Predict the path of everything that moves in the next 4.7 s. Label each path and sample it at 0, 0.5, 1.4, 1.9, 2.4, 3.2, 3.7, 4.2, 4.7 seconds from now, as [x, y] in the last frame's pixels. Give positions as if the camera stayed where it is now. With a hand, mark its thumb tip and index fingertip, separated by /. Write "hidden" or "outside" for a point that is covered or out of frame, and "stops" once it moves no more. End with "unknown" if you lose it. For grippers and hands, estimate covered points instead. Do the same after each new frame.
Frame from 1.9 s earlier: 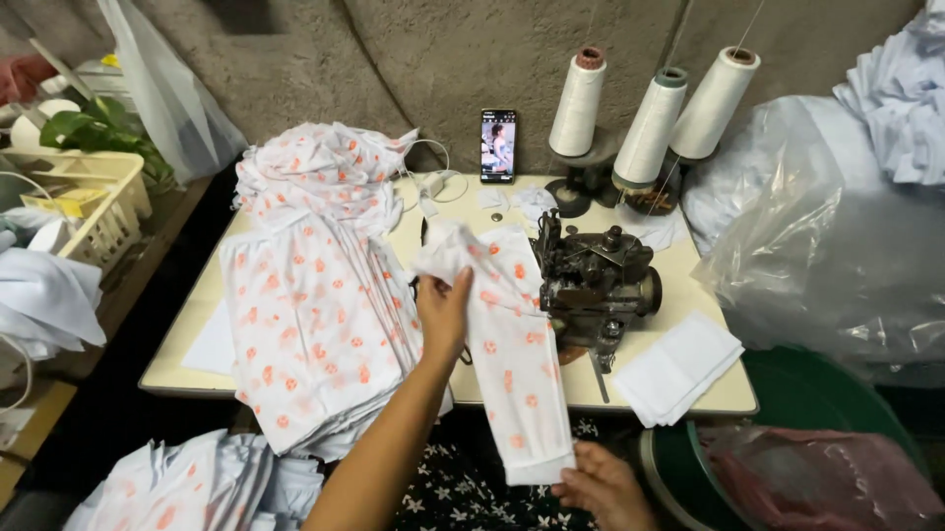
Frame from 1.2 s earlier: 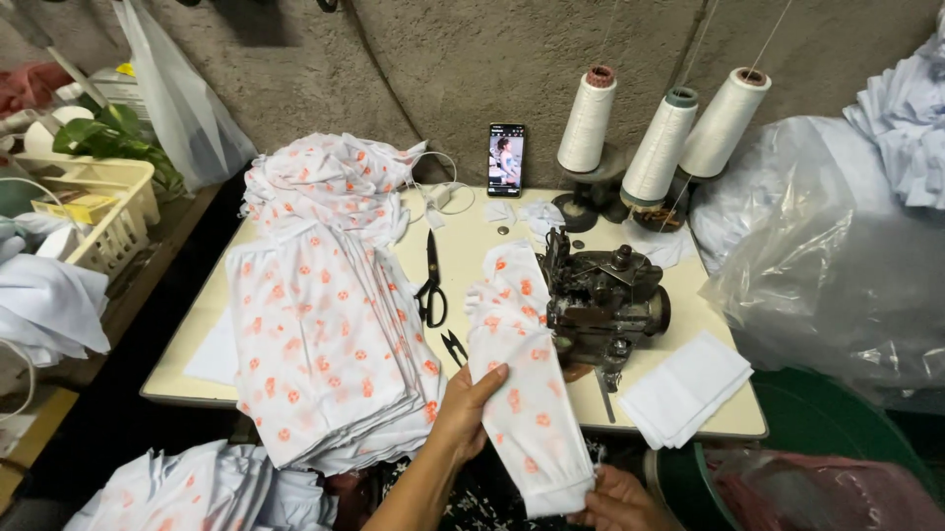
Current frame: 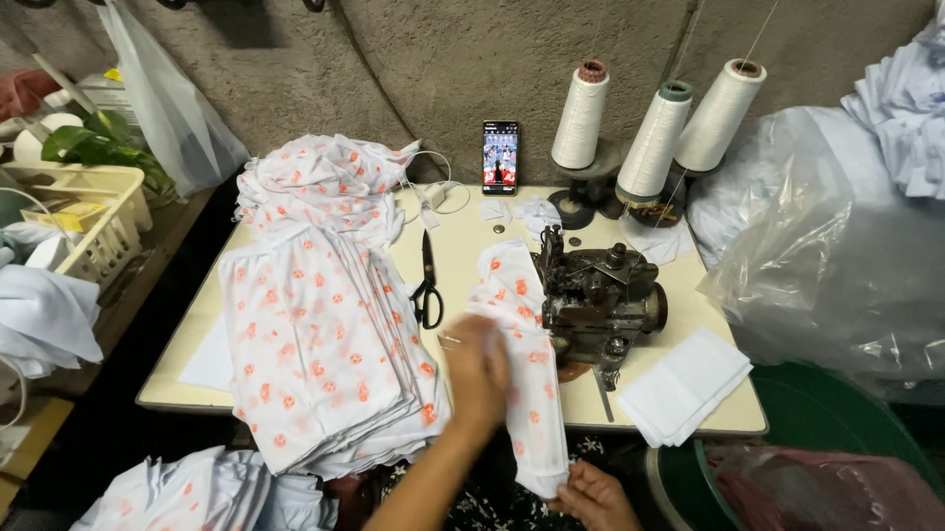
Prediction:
white baby pants with orange print: [524, 361] [527, 355] [518, 337] [511, 332] [511, 350] [510, 325] [513, 318] [520, 317] [514, 298]
left hand: [500, 333]/[486, 321] [554, 356]/[552, 332] [555, 355]/[547, 333] [546, 367]/[535, 351] [496, 365]/[481, 361] [551, 359]/[553, 332] [537, 328]/[538, 318] [524, 262]/[516, 257] [495, 243]/[497, 243]
right hand: [559, 486]/[562, 483] [602, 506]/[593, 500] [541, 471]/[539, 464] [536, 457]/[534, 448] [542, 459]/[549, 455] [542, 436]/[545, 432] [546, 407]/[562, 408] [548, 371]/[548, 357] [546, 362]/[547, 339]

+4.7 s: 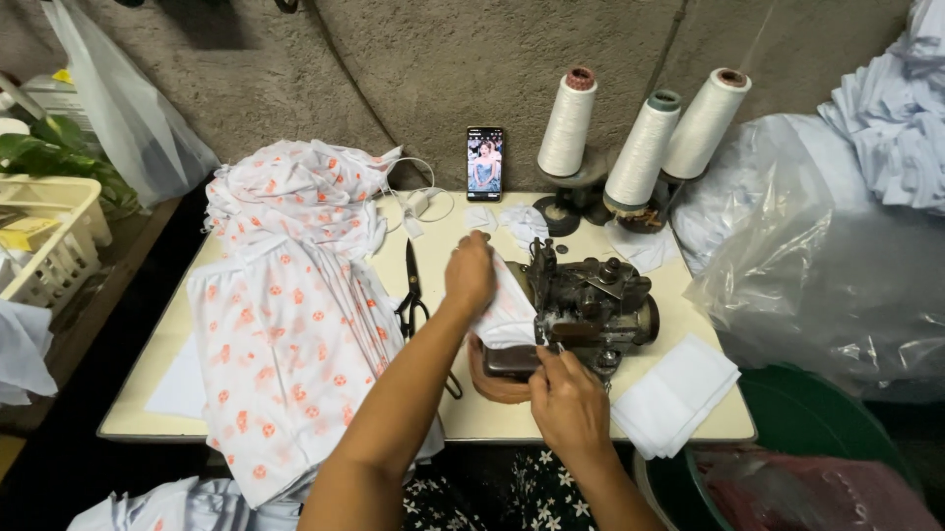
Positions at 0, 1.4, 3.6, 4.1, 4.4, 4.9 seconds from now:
white baby pants with orange print: [506, 307] [551, 415] hidden [263, 343] [224, 279] [283, 356]
left hand: [485, 250]/[486, 250] [498, 433]/[504, 445] unknown
right hand: [541, 371]/[541, 348] [613, 363]/[613, 360] unknown

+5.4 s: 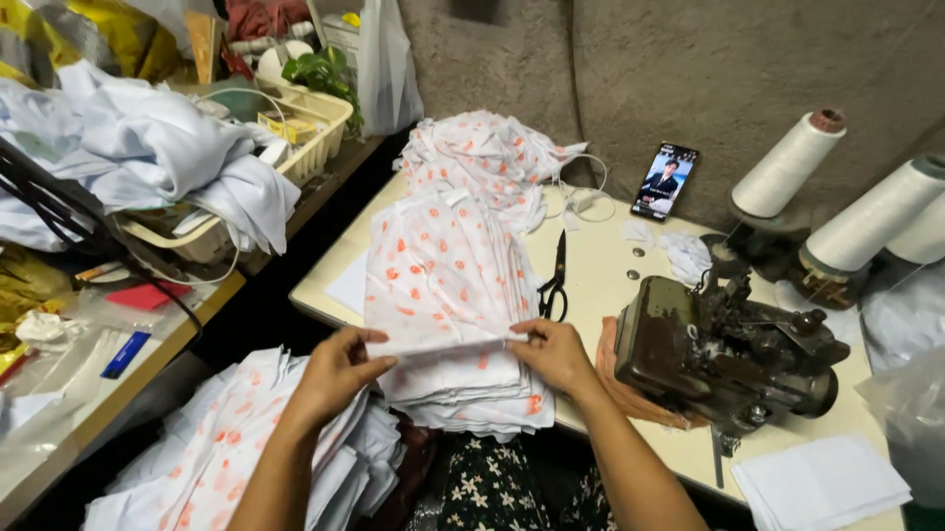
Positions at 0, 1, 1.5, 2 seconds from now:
white baby pants with orange print: [443, 288] [512, 345] [476, 289] [442, 250]
left hand: [391, 364]/[386, 342] [377, 224]/[365, 208] [354, 125]/[354, 145] [358, 299]/[350, 299]
right hand: [515, 346]/[513, 329] [705, 211]/[753, 163] [597, 151]/[608, 149] [550, 314]/[529, 293]

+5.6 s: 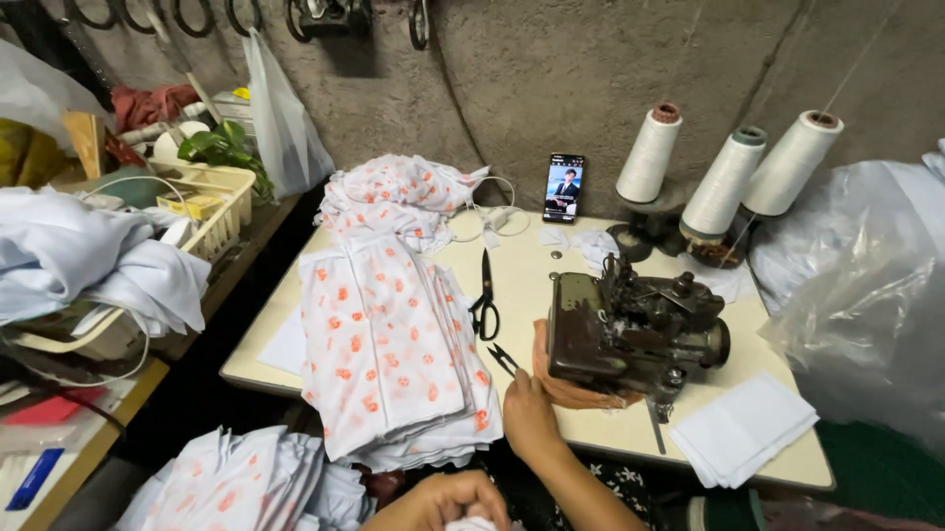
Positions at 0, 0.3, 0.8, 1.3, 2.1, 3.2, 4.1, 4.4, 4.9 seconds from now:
white baby pants with orange print: [472, 524] [477, 512] [474, 499] [481, 495] [570, 441] [570, 442] [596, 478] [561, 460] [540, 417]
small black thread snips: [503, 360] [523, 365] [513, 292] stops
large black scissors: [486, 298] [486, 298] [479, 291] [476, 287] [505, 292] stops
left hand: outside/[498, 524] [474, 527]/[491, 505] [478, 513]/[485, 485] [485, 509]/[495, 484] [567, 414]/[577, 397] [543, 404]/[536, 402] [652, 438]/[604, 422] [611, 395]/[628, 388] [553, 350]/[560, 338]
right hand: [520, 403]/[515, 393] [511, 398]/[512, 394] [477, 346]/[474, 325] [501, 333]/[488, 325] [582, 436]/[575, 423] [693, 413]/[693, 400] [655, 420]/[661, 410] [572, 448]/[593, 458] [568, 450]/[573, 442]

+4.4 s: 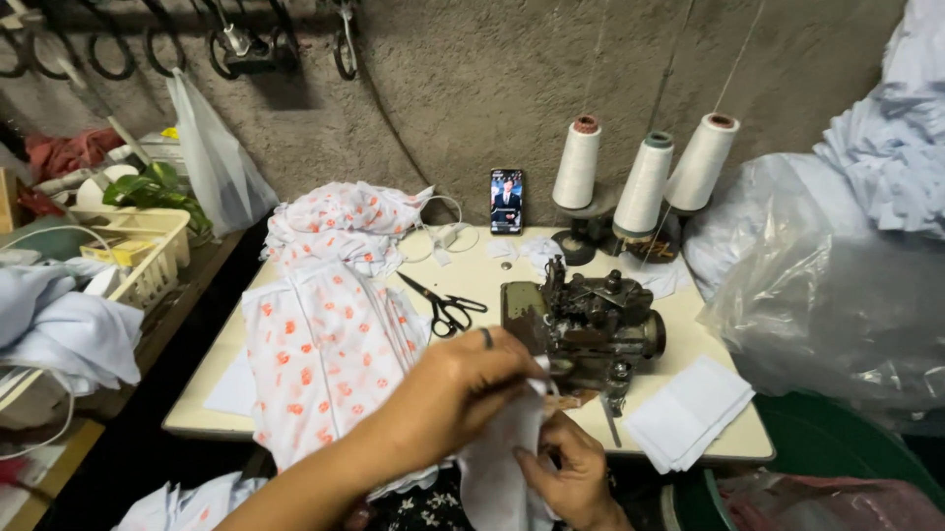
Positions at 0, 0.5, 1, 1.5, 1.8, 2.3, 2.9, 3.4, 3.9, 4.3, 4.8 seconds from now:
white baby pants with orange print: [502, 457] [481, 419] [478, 426] [480, 409] [480, 429] [483, 415] [524, 454] [538, 462] [537, 457] [530, 430] [528, 408]
left hand: [530, 386]/[546, 377] [479, 351]/[484, 338] [466, 340]/[471, 329] [490, 333]/[501, 318] [474, 333]/[482, 327] [498, 320]/[504, 312] [545, 363]/[536, 358] [546, 377]/[554, 350] [550, 371]/[559, 347] stops
right hand: [520, 447]/[540, 453] [517, 448]/[521, 441] [527, 458]/[532, 450] [521, 428]/[522, 419] [529, 432]/[531, 433] [529, 450]/[524, 442] [544, 504]/[545, 507] [567, 519]/[557, 502] [561, 502]/[558, 487] [560, 469]/[560, 466] [560, 433]/[556, 428]

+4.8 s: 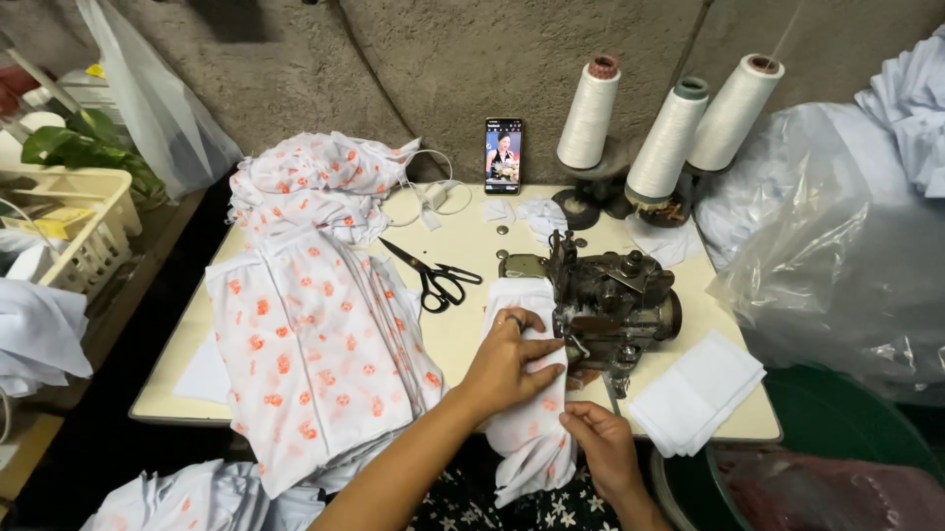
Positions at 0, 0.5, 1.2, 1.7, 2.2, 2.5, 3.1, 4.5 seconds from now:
white baby pants with orange print: [529, 395] [529, 369] [532, 368] [537, 394] [542, 392] [541, 394] [551, 391] [529, 385]
left hand: [560, 368]/[563, 340] [562, 363]/[544, 300] [530, 423]/[513, 399] [520, 486]/[498, 492] outside/[615, 522] outside/[619, 524] [578, 444]/[595, 484] [506, 392]/[492, 381]
right hand: [561, 417]/[557, 412] [567, 388]/[558, 384] [562, 462]/[554, 436] [604, 487]/[615, 487] [616, 517]/[620, 504] [619, 518]/[620, 509] [644, 488]/[647, 482] [598, 499]/[598, 491]

